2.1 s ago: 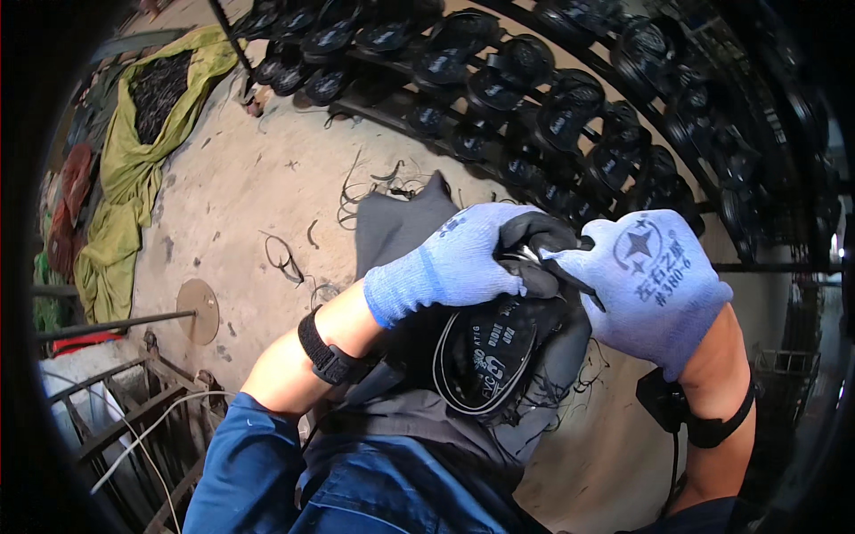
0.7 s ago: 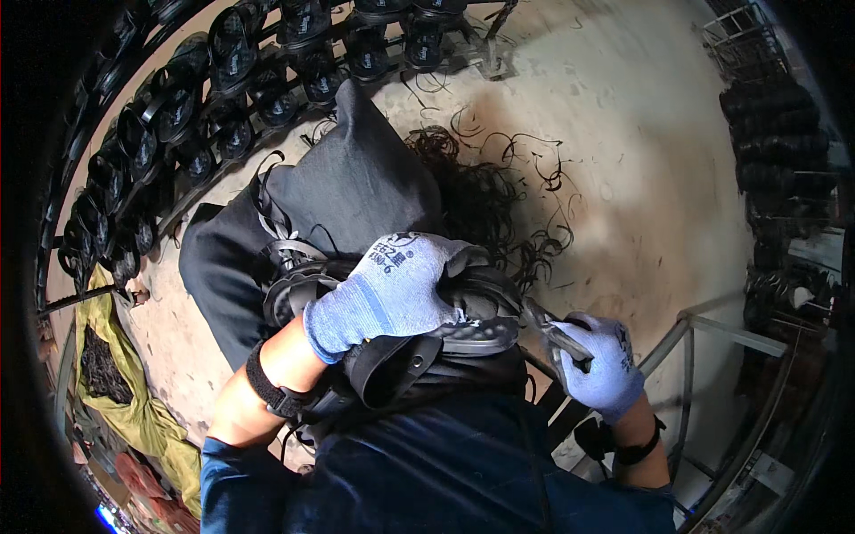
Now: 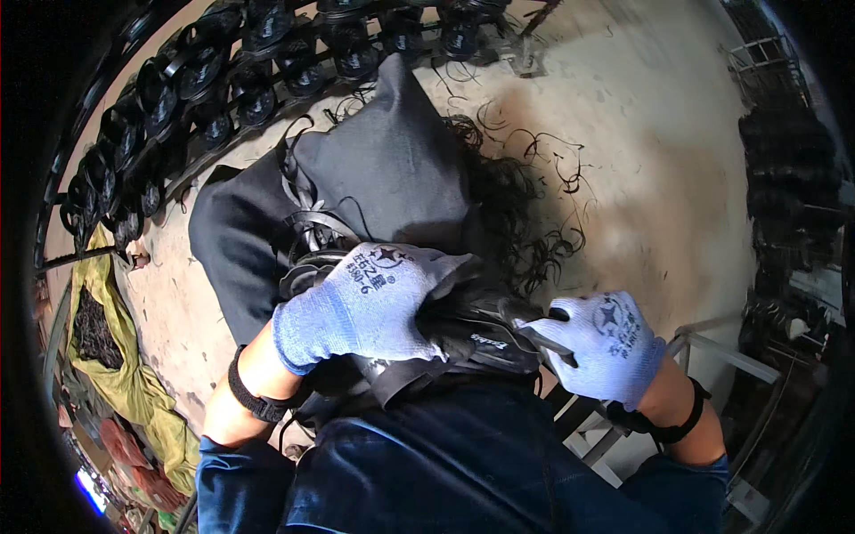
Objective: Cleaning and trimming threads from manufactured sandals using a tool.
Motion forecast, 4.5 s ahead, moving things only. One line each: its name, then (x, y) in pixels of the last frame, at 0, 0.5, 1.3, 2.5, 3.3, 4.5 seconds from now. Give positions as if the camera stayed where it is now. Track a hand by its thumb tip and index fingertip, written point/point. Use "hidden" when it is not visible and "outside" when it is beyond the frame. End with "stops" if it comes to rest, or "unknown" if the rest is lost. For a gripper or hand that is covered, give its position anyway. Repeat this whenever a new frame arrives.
black sandal: (430, 334) (354, 326) (382, 340) (360, 346) (375, 342) (340, 305)
small trimming knife: (518, 327) (338, 279) (395, 288) (342, 297) (312, 317) hidden
left hand: (437, 345)/(464, 253) (350, 333)/(307, 213) (321, 324)/(287, 245) (319, 345)/(257, 256) (327, 340)/(265, 258) (245, 323)/(188, 247)
right hand: (552, 348)/(528, 325) (397, 283)/(384, 266) (433, 313)/(404, 292) (382, 299)/(358, 284) (344, 320)/(328, 308) (485, 323)/(466, 242)

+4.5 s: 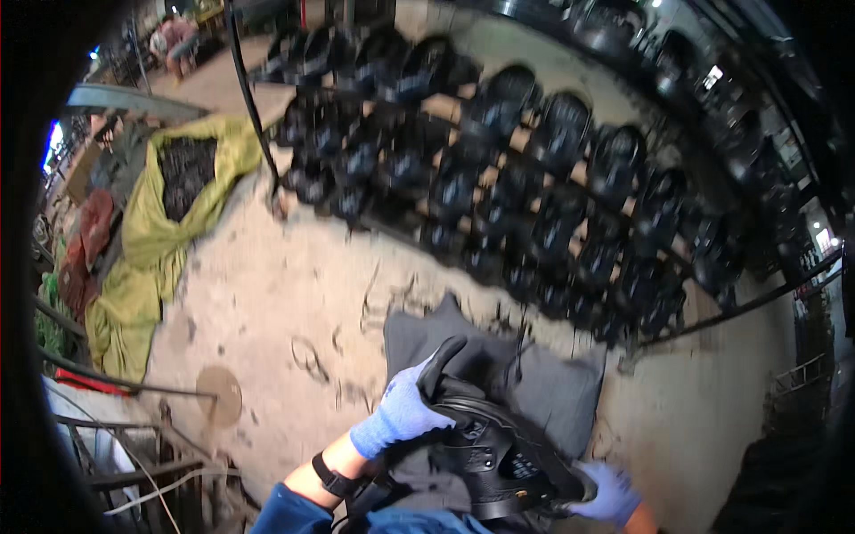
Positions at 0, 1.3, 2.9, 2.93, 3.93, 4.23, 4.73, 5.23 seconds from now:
black sandal: (505, 454) outside hidden hidden hidden hidden hidden hidden
black sandal: hidden (354, 198) (478, 424) (481, 420) (554, 440) (566, 447) (579, 463) (595, 470)
small trimming knife: hidden hidden (524, 406) (528, 404) (616, 419) (625, 425) (618, 443) (649, 471)
left hand: (462, 424)/(459, 342) (423, 322)/(420, 287) (461, 389)/(458, 350) (466, 391)/(465, 351) (558, 424)/(582, 387) (564, 428)/(602, 391) (587, 453)/(635, 367) (591, 460)/(619, 374)
right hand: (562, 505)/(574, 462) (532, 346)/(519, 325) (532, 434)/(524, 413) (537, 437)/(529, 417) (640, 451)/(633, 431) (648, 455)/(643, 440) (650, 471)/(638, 457) (664, 502)/(659, 482)

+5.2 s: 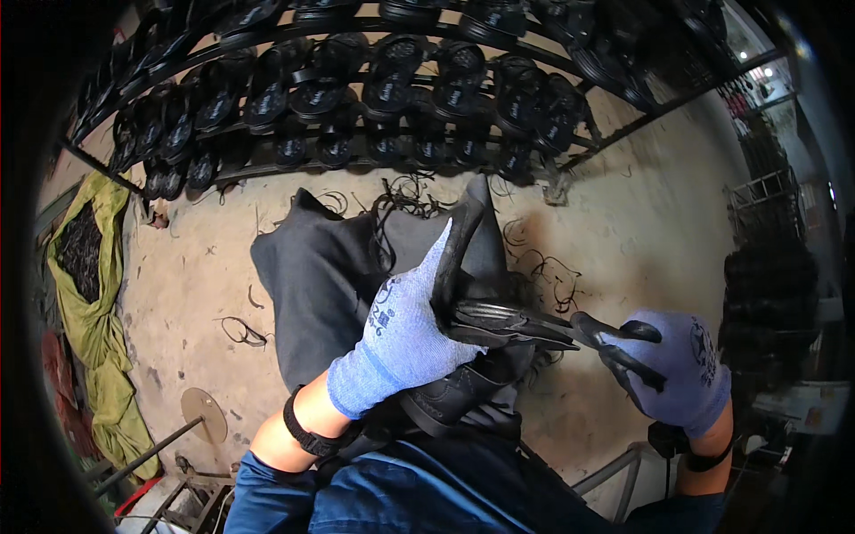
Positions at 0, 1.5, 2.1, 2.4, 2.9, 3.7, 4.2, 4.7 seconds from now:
black sandal: (484, 350) (476, 385) (474, 395) (458, 389) (442, 393) (420, 378) (399, 381) (357, 352)
small trimming knife: (577, 330) (542, 385) (512, 390) (540, 385) (502, 384) (463, 376) (379, 353) (390, 331)
left hand: (481, 335)/(461, 209) (519, 393)/(534, 294) (458, 389)/(506, 310) (429, 379)/(450, 284) (435, 387)/(453, 297) (356, 362)/(365, 312) (359, 359)/(371, 314) (311, 327)/(300, 266)
right hand: (618, 372)/(597, 345) (577, 414)/(566, 396) (547, 410)/(535, 388) (571, 410)/(564, 385) (530, 404)/(522, 392) (498, 393)/(481, 378) (416, 374)/(402, 358) (413, 360)/(396, 342)

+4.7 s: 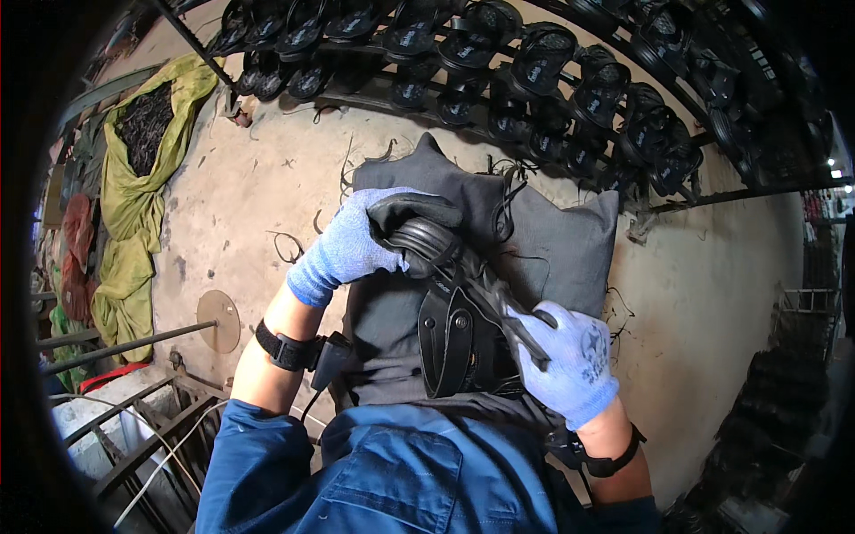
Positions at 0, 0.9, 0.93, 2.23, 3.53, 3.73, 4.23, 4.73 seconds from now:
black sandal: (461, 314) (463, 262) (465, 261) (489, 270) (597, 347) (599, 347) (592, 351) (581, 367)
small trimming knife: (505, 304) (517, 246) (518, 243) (529, 176) (636, 360) (636, 374) (629, 376) (629, 388)
left hand: (422, 272)/(429, 204) (455, 230)/(462, 158) (459, 229)/(466, 158) (503, 214)/(527, 154) (621, 337)/(643, 314) (623, 337)/(645, 317) (617, 347)/(641, 328) (614, 380)/(636, 353)
right hand: (517, 340)/(508, 317) (522, 276)/(513, 253) (523, 272)/(515, 249) (581, 209)/(556, 184) (633, 390)/(638, 366) (633, 397)/(639, 374) (624, 402)/(631, 379) (625, 420)/(631, 396)

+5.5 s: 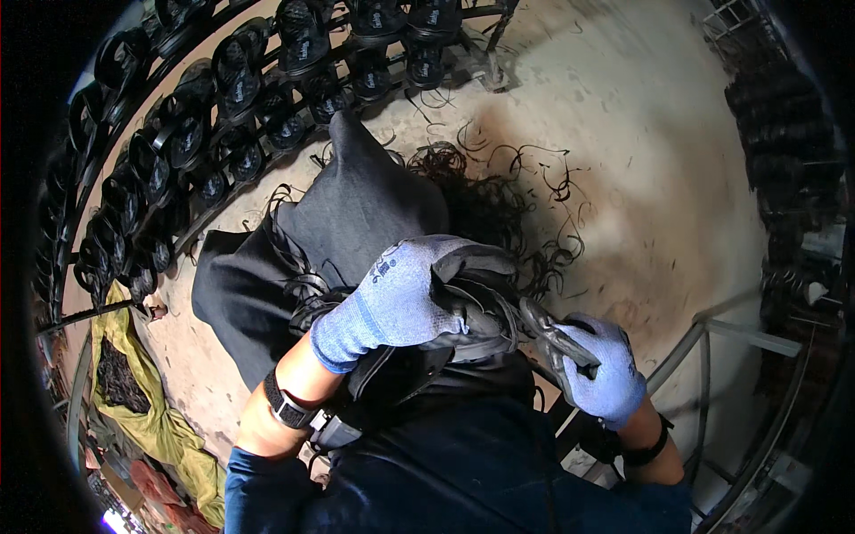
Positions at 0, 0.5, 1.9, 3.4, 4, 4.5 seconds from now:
black sandal: (427, 334) (431, 337) (408, 366) (386, 351) hidden hidden
small trimming knife: (534, 318) (532, 319) (515, 348) hidden hidden hidden
left hand: (489, 326)/(504, 261) (489, 324)/(503, 258) (429, 370)/(434, 308) (314, 358)/(262, 286) (57, 360)/(54, 344) unknown
right hand: (551, 356)/(544, 330) (553, 353)/(543, 327) (550, 379)/(523, 353) (518, 365)/(505, 289) unknown

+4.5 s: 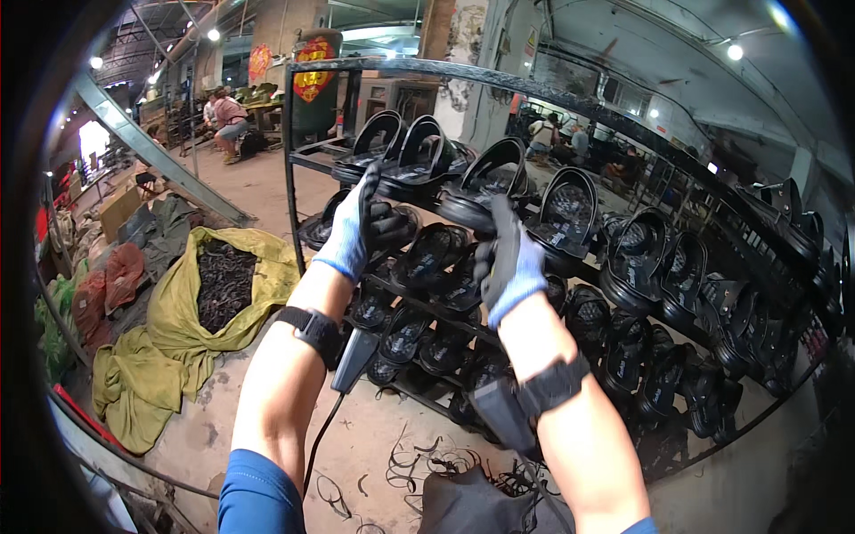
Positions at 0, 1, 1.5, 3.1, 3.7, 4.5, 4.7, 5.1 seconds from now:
black sandal: (422, 158) (525, 529) outside outside outside outside stops
left hand: (386, 190)/(398, 193) (462, 527)/(482, 513) (465, 525)/(470, 501) outside/(559, 532) outside outside outside outside
right hand: (503, 216)/(495, 225) outside outside outside outside outside outside outside

